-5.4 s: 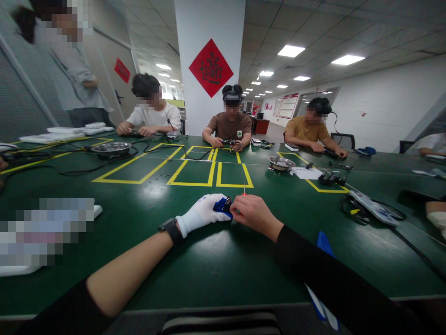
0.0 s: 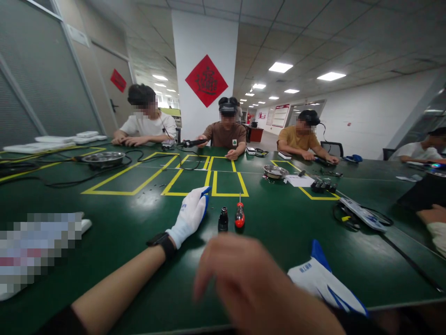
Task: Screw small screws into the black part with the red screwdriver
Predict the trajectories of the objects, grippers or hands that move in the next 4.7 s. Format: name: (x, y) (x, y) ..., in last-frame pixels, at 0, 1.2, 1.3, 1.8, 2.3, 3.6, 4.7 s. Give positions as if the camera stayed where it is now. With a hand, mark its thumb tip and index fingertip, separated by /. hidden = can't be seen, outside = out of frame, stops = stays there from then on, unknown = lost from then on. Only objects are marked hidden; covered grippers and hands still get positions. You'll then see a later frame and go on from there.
small black part: (223, 221) (222, 211) stops
red and black screwdriver: (240, 210) (258, 189) (261, 192) (255, 200) (254, 201) (247, 192) (251, 199)
left hand: (204, 198)/(209, 189) (230, 220)/(226, 210) (230, 220)/(225, 204) (229, 218)/(226, 215) (229, 224)/(225, 216) (229, 219)/(221, 222) (230, 219)/(225, 221)
right hand: (227, 230)/(212, 231) (262, 185)/(255, 188) (261, 188)/(255, 190) (246, 203)/(243, 199) (245, 204)/(243, 201) (242, 201)/(238, 195) (241, 204)/(242, 191)

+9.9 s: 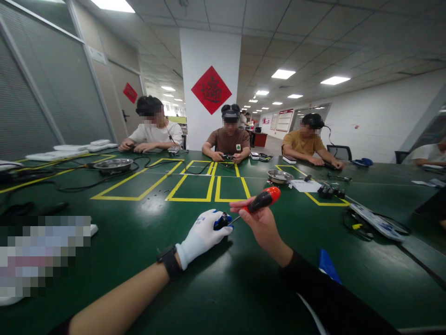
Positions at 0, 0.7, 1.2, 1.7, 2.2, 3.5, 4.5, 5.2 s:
right hand: (241, 210)/(242, 205) (244, 206)/(249, 200) (245, 205)/(247, 195) (249, 207)/(251, 195) (244, 208)/(248, 200) (249, 207)/(251, 198) (243, 213)/(240, 208) (246, 207)/(242, 197)

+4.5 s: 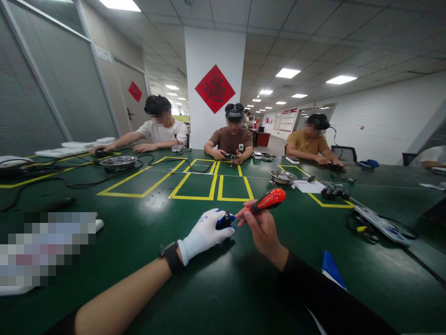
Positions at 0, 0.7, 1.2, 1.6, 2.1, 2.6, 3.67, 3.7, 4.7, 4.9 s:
right hand: (246, 213)/(243, 208) (248, 206)/(245, 197) (245, 207)/(250, 206) (247, 209)/(249, 195) (247, 208)/(249, 192) (251, 206)/(250, 193) (245, 209)/(248, 203) (247, 209)/(249, 200) (247, 206)/(254, 200) (250, 205)/(254, 200)

